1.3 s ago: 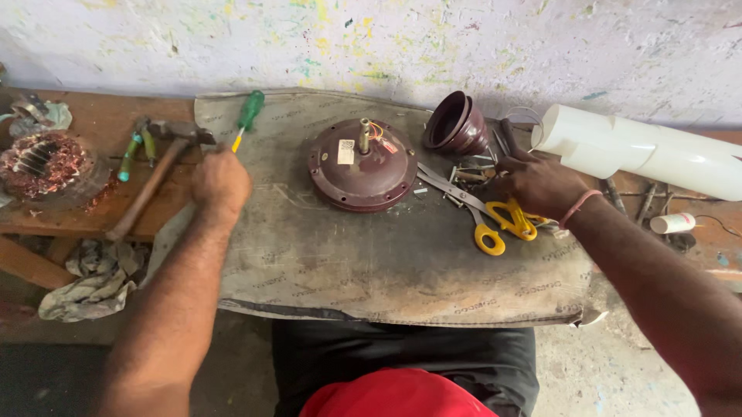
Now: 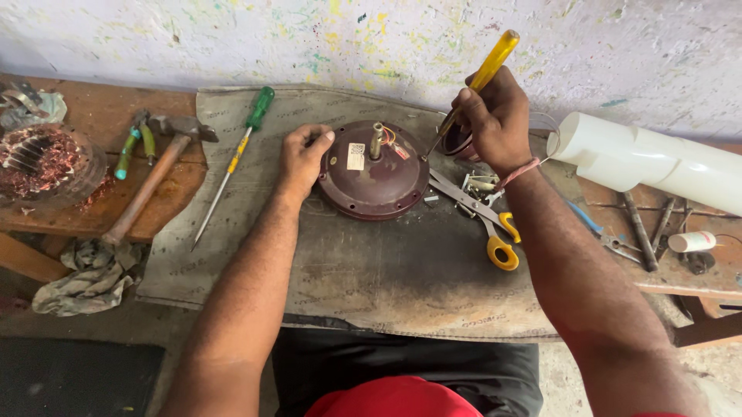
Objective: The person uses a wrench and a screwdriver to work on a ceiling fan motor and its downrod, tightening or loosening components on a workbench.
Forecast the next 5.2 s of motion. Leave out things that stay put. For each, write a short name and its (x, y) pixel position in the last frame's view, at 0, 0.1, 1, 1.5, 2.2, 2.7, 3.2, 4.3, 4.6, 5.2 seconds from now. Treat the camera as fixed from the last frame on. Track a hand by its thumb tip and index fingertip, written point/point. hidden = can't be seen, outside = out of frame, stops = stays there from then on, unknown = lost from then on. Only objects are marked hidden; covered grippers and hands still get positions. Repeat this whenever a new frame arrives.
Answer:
maroon ceiling fan motor: (373, 171) (373, 171) (409, 190) stops
yellow-handled screwdriver: (472, 91) (471, 91) (449, 90) (457, 90) (453, 90) (455, 89) (460, 94) (534, 188) (518, 180) (513, 194)
left hand: (329, 134)/(330, 131) (329, 134)/(330, 131) (377, 92)/(367, 70) (474, 85)/(453, 65) (478, 89)/(459, 63) (476, 95)/(455, 74) (451, 82)/(464, 71) (431, 141)/(425, 141) (429, 148)/(437, 132) (467, 161)/(464, 148)
right hand: (464, 91)/(470, 83) (463, 92)/(468, 84) (455, 98)/(450, 86) (427, 126)/(442, 121) (427, 130)/(440, 130) (428, 134)/(440, 124) (440, 134)/(437, 129) (527, 210)/(526, 197) (484, 200)/(504, 189) (424, 219)/(430, 214)

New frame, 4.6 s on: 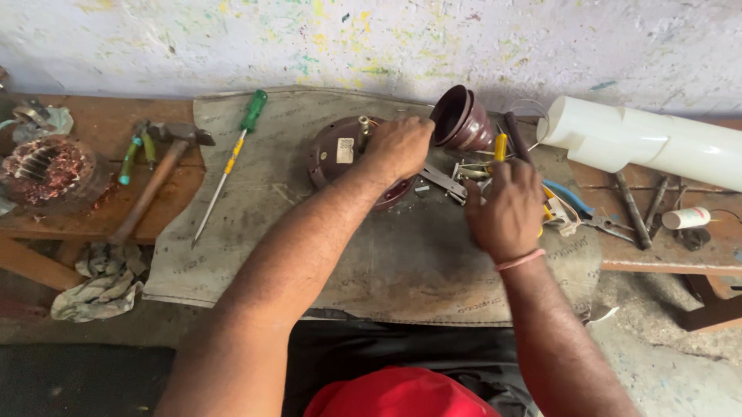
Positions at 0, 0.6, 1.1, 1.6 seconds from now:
maroon ceiling fan motor: (357, 163) (357, 163) (368, 167) (381, 150)
left hand: (415, 142)/(422, 126) (451, 152)/(448, 140) (383, 148)/(337, 111) (354, 118)/(351, 116)
right hand: (466, 187)/(485, 175) (411, 209)/(416, 204) (410, 211)/(419, 197) (415, 209)/(424, 200)

